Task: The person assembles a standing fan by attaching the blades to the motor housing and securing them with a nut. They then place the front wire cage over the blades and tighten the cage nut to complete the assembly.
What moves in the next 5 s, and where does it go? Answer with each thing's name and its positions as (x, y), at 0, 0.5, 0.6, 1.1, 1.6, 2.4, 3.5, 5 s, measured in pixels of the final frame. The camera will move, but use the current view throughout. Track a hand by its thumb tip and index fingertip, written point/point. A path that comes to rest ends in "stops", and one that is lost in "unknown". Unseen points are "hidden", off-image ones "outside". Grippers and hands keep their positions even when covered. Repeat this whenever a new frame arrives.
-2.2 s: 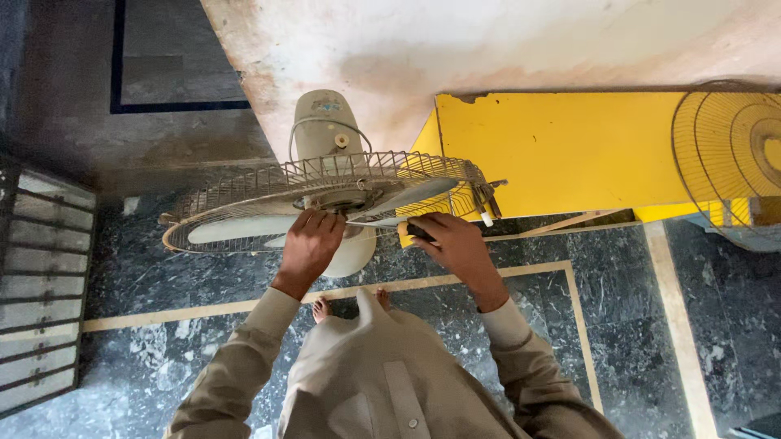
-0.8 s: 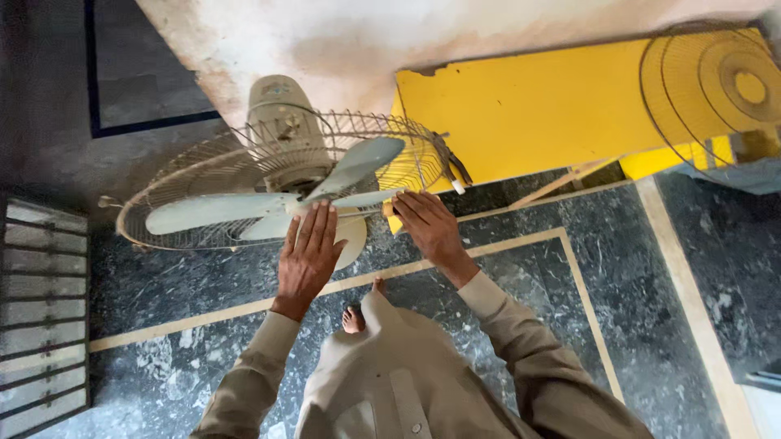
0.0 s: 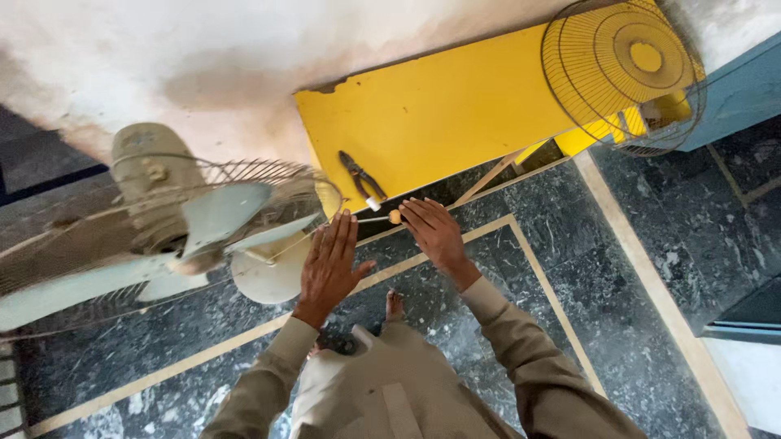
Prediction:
screwdriver with black and orange handle: (393, 217) (420, 179) (414, 175) (388, 167) (383, 168) (382, 161) stops
pale grey-blue fan blades: (195, 259) (195, 259) (195, 259) (195, 259) (195, 259) (195, 259) (221, 230) (219, 238)
left hand: (376, 264)/(353, 219) (413, 205)/(406, 170) (411, 200)/(409, 171) (390, 204)/(392, 176) (380, 218)/(376, 190) (205, 286)/(188, 255) (198, 286)/(186, 255) (222, 278)/(205, 249)
right hand: (404, 222)/(400, 206) (429, 194)/(432, 180) (421, 188)/(425, 177) (387, 174)/(395, 177) (379, 174)/(389, 173) (236, 277)/(208, 254) (250, 265)/(267, 234) (221, 242)/(231, 245)

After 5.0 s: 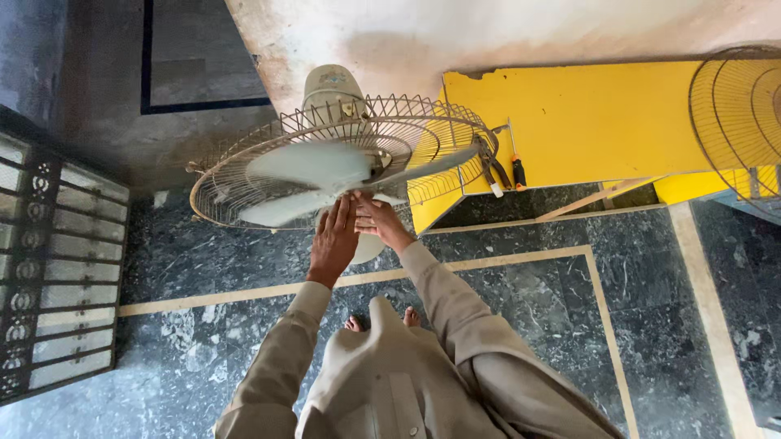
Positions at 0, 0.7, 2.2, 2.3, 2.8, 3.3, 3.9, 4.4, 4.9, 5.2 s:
left hand: (354, 227)/(351, 197) (356, 234)/(355, 195) (368, 139)/(364, 94) (359, 151)/(362, 101) (351, 152)/(360, 103) (348, 155)/(355, 110) (348, 151)/(353, 108) (354, 151)/(358, 106) (357, 156)/(368, 108) (342, 159)/(342, 113)
right hand: (359, 196)/(356, 202) (365, 193)/(358, 198) (385, 135)/(391, 88) (403, 141)/(428, 97) (484, 143)/(502, 110) (501, 171)/(507, 153) (488, 169)/(481, 167) (484, 154)/(475, 157) (468, 176)/(471, 157) (477, 166)/(480, 151)

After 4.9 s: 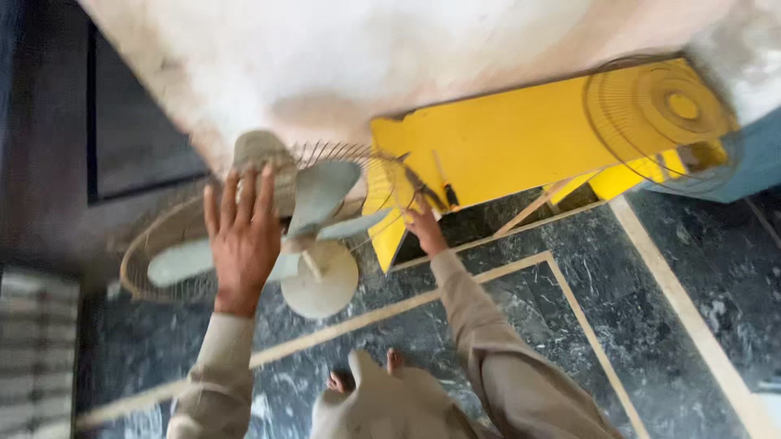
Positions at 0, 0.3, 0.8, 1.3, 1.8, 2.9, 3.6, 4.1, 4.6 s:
left hand: (268, 212)/(266, 170) (254, 218)/(243, 178) (267, 226)/(255, 187) (215, 223)/(184, 191) (214, 235)/(188, 204) (292, 299)/(272, 272) (327, 295)/(306, 267) (412, 275)/(402, 240) (529, 242)/(527, 208)
right hand: (398, 211)/(397, 194) (402, 200)/(404, 187) (380, 211)/(383, 200) (287, 195)/(281, 151) (289, 216)/(281, 176) (350, 295)/(354, 260) (358, 288)/(364, 254) (435, 260)/(454, 228) (552, 237)/(580, 212)

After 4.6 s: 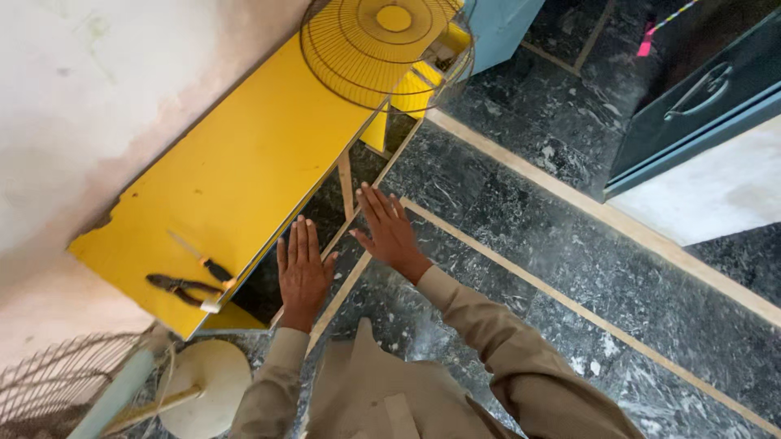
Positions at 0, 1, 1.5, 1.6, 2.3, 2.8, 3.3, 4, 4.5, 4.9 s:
round front wire fan cage: (390, 24) (390, 24) (390, 24) (390, 24) (390, 24) (390, 28) (389, 13) outside outside outside
left hand: (334, 252)/(308, 222) (407, 81)/(391, 48) (414, 46)/(393, 10) (414, 49)/(393, 10) (411, 78)/(392, 31) (414, 79)/(394, 42) (414, 68)/(402, 33) (400, 50)/(401, 30) (398, 65)/(399, 46) outside
right hand: (352, 231)/(359, 192) (432, 76)/(450, 46) (419, 39)/(423, 6) (419, 41)/(421, 4) (413, 68)/(399, 32) (412, 70)/(403, 48) (416, 69)/(409, 40) outside outside outside

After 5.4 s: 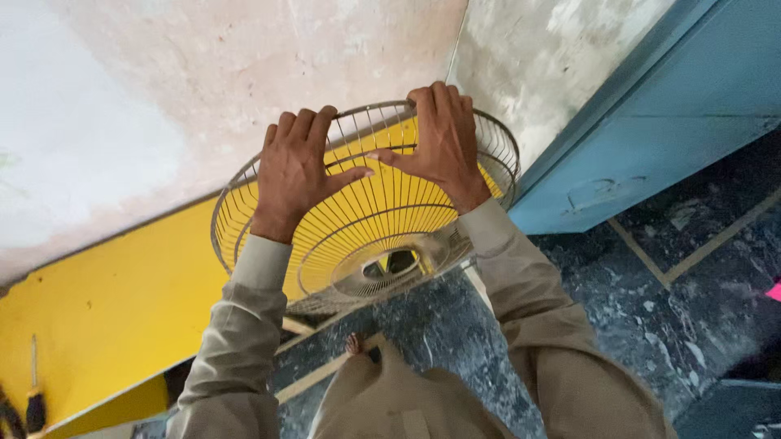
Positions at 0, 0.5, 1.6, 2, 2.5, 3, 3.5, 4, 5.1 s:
round front wire fan cage: (381, 234) (308, 345) outside outside outside outside outside hidden hidden
left hand: (369, 176)/(328, 109) (325, 248)/(260, 201) outside outside outside outside outside outside outside
right hand: (367, 158)/(412, 102) (325, 244)/(376, 155) outside outside outside outside outside outside outside

